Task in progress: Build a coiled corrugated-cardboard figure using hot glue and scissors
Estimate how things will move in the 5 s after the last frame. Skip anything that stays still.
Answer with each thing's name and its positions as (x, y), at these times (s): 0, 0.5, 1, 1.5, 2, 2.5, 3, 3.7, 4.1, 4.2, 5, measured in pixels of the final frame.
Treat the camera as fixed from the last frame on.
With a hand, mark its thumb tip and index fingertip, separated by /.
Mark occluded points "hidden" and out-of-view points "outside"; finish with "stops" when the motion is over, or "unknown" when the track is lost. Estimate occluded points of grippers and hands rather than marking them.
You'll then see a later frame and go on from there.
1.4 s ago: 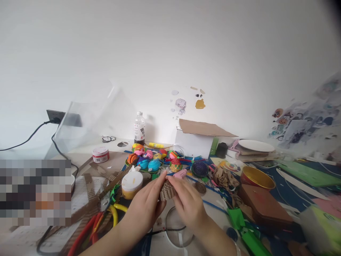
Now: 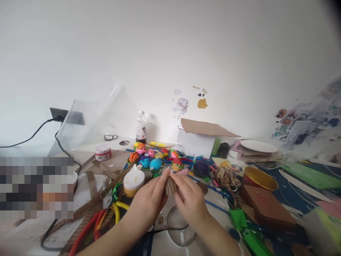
coiled corrugated-cardboard cup: (170, 186) (165, 191) (167, 191) (167, 190) (170, 189) (171, 187) (169, 185) (169, 184) (171, 182) (170, 183) (172, 194)
left hand: (164, 188)/(171, 168) (164, 192)/(171, 176) (165, 196)/(172, 175) (165, 195)/(172, 174) (166, 188)/(171, 176) (162, 188)/(171, 176) (167, 187)/(169, 176) (165, 185)/(170, 181) (169, 181)/(172, 176) (169, 181)/(172, 177) (166, 185)/(167, 184)
right hand: (180, 188)/(169, 173) (168, 216)/(153, 204) (169, 221)/(154, 211) (168, 221)/(152, 212) (179, 188)/(168, 176) (179, 187)/(170, 179) (175, 185)/(169, 179) (174, 184)/(168, 182) (174, 185)/(166, 181) (174, 186)/(167, 182) (175, 191)/(176, 191)

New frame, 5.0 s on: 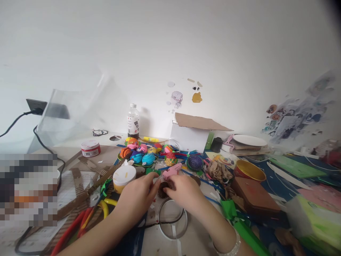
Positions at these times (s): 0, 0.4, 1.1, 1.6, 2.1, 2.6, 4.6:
coiled corrugated-cardboard cup: (196, 181) (192, 180) (163, 175) (161, 176) (161, 179) (162, 185) (135, 166)
left hand: (158, 180)/(159, 179) (158, 181)/(159, 183) (161, 177)/(163, 185) (160, 179)/(160, 182) (154, 184)/(159, 172) (154, 188)/(161, 171) (135, 158)/(142, 157)
right hand: (168, 186)/(169, 185) (195, 184)/(195, 181) (166, 180)/(162, 169) (165, 178)/(161, 174) (172, 181)/(162, 173) (172, 185)/(162, 175) unknown

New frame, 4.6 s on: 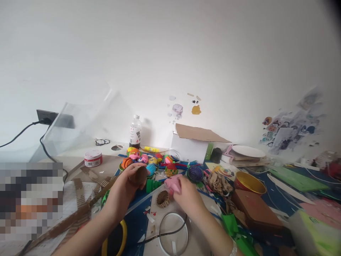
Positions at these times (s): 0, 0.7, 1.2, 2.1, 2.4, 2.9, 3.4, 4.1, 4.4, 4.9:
coiled corrugated-cardboard cup: (163, 199) (163, 199) (165, 198) (158, 176) (150, 167) (150, 171) (153, 174) (154, 171) stops
coiled corrugated-cardboard cup: (139, 177) hidden hidden (146, 184) (146, 186) (144, 189) (144, 190) (145, 188) (144, 187) (143, 186)
pink hot glue gun: hidden (180, 170) (186, 174) (185, 174) (181, 177) (179, 180) (177, 184) stops
left hand: (139, 169)/(146, 168) (158, 205)/(154, 203) (164, 204)/(160, 197) (158, 179)/(154, 167) (150, 172)/(146, 160) (145, 169)/(148, 159) (148, 174)/(152, 161) (149, 175)/(151, 160) (148, 173)/(149, 159) (145, 170)/(147, 158)

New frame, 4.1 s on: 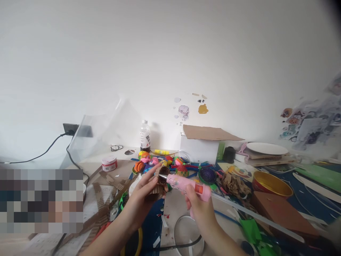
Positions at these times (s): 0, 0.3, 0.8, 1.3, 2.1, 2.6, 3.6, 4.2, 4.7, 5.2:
coiled corrugated-cardboard cup: (163, 173) (162, 174) (161, 173) (159, 172) (156, 169) (156, 169) (154, 168) (155, 169) (155, 171) (155, 172)
coiled corrugated-cardboard cup: (156, 190) (155, 189) (154, 188) (151, 188) (148, 186) (148, 186) (147, 184) (147, 185) stops
left hand: (159, 177)/(160, 162) (158, 175)/(158, 161) (155, 173)/(156, 161) (153, 172)/(155, 160) (151, 171)/(152, 159) (152, 169)/(154, 158) (151, 169)/(152, 157) (150, 170)/(153, 158) stops
right hand: (185, 184)/(187, 198) (185, 184)/(188, 198) (187, 186)/(186, 202) (185, 188)/(188, 199) (185, 186)/(183, 199) (185, 187)/(185, 201) (185, 185)/(186, 191) (187, 185)/(185, 197) (189, 184)/(192, 196) (191, 184)/(192, 196)

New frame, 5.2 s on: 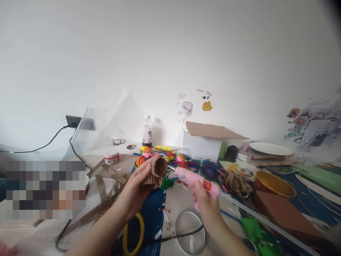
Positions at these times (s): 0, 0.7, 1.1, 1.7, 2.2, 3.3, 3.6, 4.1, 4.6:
coiled corrugated-cardboard cup: (159, 167) (160, 170) (161, 172) (164, 176) (164, 177) (161, 176) (160, 175) (157, 172) (155, 170)
coiled corrugated-cardboard cup: (150, 182) (152, 184) (152, 186) (155, 189) (155, 190) (153, 189) (152, 187) (149, 185) (147, 183)
left hand: (154, 165)/(159, 154) (155, 165)/(162, 158) (156, 166)/(164, 160) (159, 168)/(168, 165) (160, 168)/(169, 169) (158, 168)/(166, 166) (156, 167)/(165, 163) (152, 164)/(163, 159) (150, 163)/(160, 159)
right hand: (194, 180)/(195, 193) (195, 182)/(193, 194) (195, 182)/(196, 194) (195, 182)/(198, 193) (196, 189)/(189, 199) (197, 187)/(197, 199) (197, 186)/(196, 196) (195, 186)/(195, 196) (195, 185)/(194, 194)

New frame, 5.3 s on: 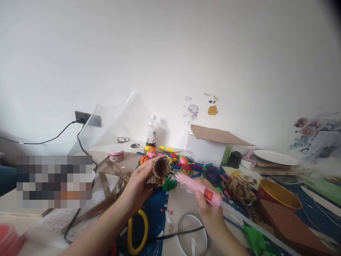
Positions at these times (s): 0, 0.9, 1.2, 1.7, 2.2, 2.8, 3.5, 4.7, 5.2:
coiled corrugated-cardboard cup: (161, 168) (169, 173) (170, 174) (161, 164) (174, 178) (174, 179) (177, 182) stops
coiled corrugated-cardboard cup: (154, 181) (165, 190) (166, 193) (177, 188) (185, 178) (184, 179) (185, 182) stops
pink hot glue gun: (198, 189) (174, 207) (180, 206) stops
left hand: (157, 161)/(165, 159) (166, 169)/(171, 164) (167, 170)/(170, 163) (157, 163)/(159, 156) (173, 177)/(174, 168) (177, 181)/(176, 170) (179, 180)/(178, 177) (181, 192)/(178, 173) (183, 194)/(180, 172)
right hand: (194, 188)/(199, 202) (178, 187)/(172, 185) (174, 193)/(171, 186) (175, 198)/(178, 179) (186, 188)/(187, 170) (185, 190)/(186, 172) (187, 186)/(185, 171) (188, 186)/(185, 174) (191, 185)/(187, 174)

